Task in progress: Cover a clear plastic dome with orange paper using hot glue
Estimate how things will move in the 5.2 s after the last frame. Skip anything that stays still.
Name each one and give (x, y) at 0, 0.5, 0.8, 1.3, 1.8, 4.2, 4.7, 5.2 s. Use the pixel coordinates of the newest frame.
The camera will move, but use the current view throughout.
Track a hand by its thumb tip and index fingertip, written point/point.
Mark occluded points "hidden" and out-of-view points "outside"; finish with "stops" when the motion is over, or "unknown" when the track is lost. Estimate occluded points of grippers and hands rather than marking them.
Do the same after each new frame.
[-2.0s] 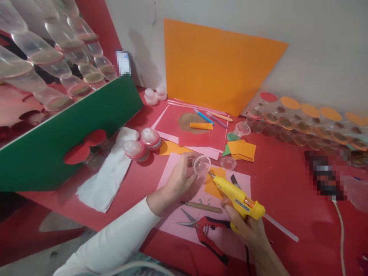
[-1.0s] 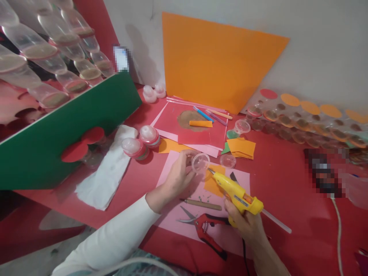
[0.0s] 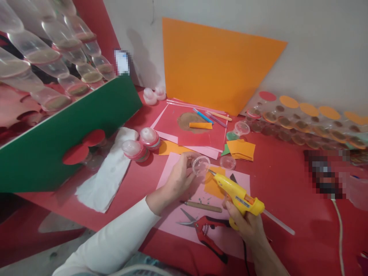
right hand: (225, 199)/(225, 206) (225, 201)/(225, 209) (223, 201)/(224, 212) (224, 201)/(219, 200) (224, 201)/(223, 204) (224, 201)/(225, 216) unknown

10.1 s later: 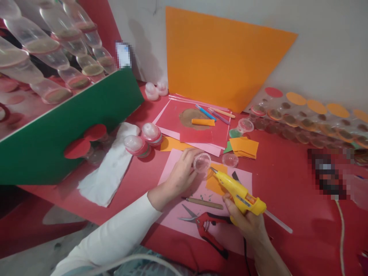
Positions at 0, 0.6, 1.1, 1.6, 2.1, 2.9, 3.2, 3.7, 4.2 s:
yellow hot glue gun: (240, 193) (239, 193) (236, 195) (235, 196) (239, 194) (232, 198) (232, 198) (238, 195) (235, 197)
right hand: (226, 196)/(224, 199) (226, 196)/(222, 197) (223, 196)/(223, 203) (223, 198)/(223, 200) (226, 197)/(226, 202) (221, 200)/(219, 203) (222, 200)/(220, 201) (226, 197)/(228, 206) (224, 198)/(225, 206)

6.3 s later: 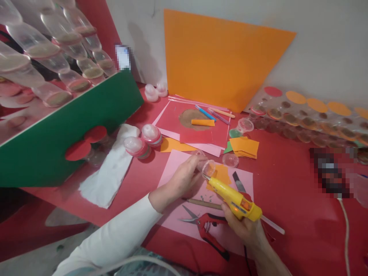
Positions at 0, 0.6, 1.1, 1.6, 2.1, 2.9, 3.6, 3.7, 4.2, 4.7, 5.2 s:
clear plastic dome: (208, 169) (208, 169) (208, 169) (212, 173) (220, 179) (224, 180) (221, 181) (222, 182) (220, 181) stops
yellow hot glue gun: (235, 199) (236, 199) (236, 198) (263, 193) (274, 190) (275, 188) (281, 186) (282, 185) (281, 183) stops
right hand: (224, 201)/(220, 203) (224, 200)/(225, 204) (223, 200)/(224, 207) (241, 194)/(240, 199) (249, 189)/(248, 193) (253, 187)/(250, 189) (257, 189)/(256, 188) (258, 188)/(257, 188) (259, 185)/(258, 185) (259, 186)/(258, 187) (258, 186)/(256, 187)

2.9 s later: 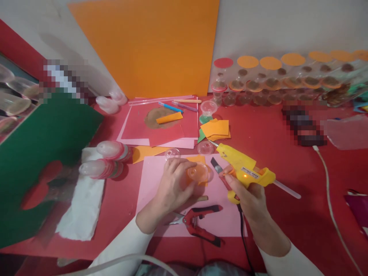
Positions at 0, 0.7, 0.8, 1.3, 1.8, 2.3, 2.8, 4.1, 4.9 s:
yellow hot glue gun: (244, 167) (248, 163) (249, 162) (248, 160) (246, 160) (246, 160) (245, 160) stops
left hand: (190, 179)/(195, 166) (196, 184)/(200, 168) (196, 183)/(198, 164) (194, 180)/(195, 157) (195, 181)/(196, 157) (195, 182)/(198, 160) (198, 180)/(200, 171) (202, 179)/(203, 172) (209, 196)/(202, 171)
right hand: (224, 173)/(223, 175) (228, 173)/(227, 172) (229, 172)/(228, 172) (229, 169)/(229, 169) (229, 170)/(230, 171) (228, 170)/(228, 172) (226, 170)/(226, 171) (224, 171)/(226, 173) (224, 170)/(226, 170)

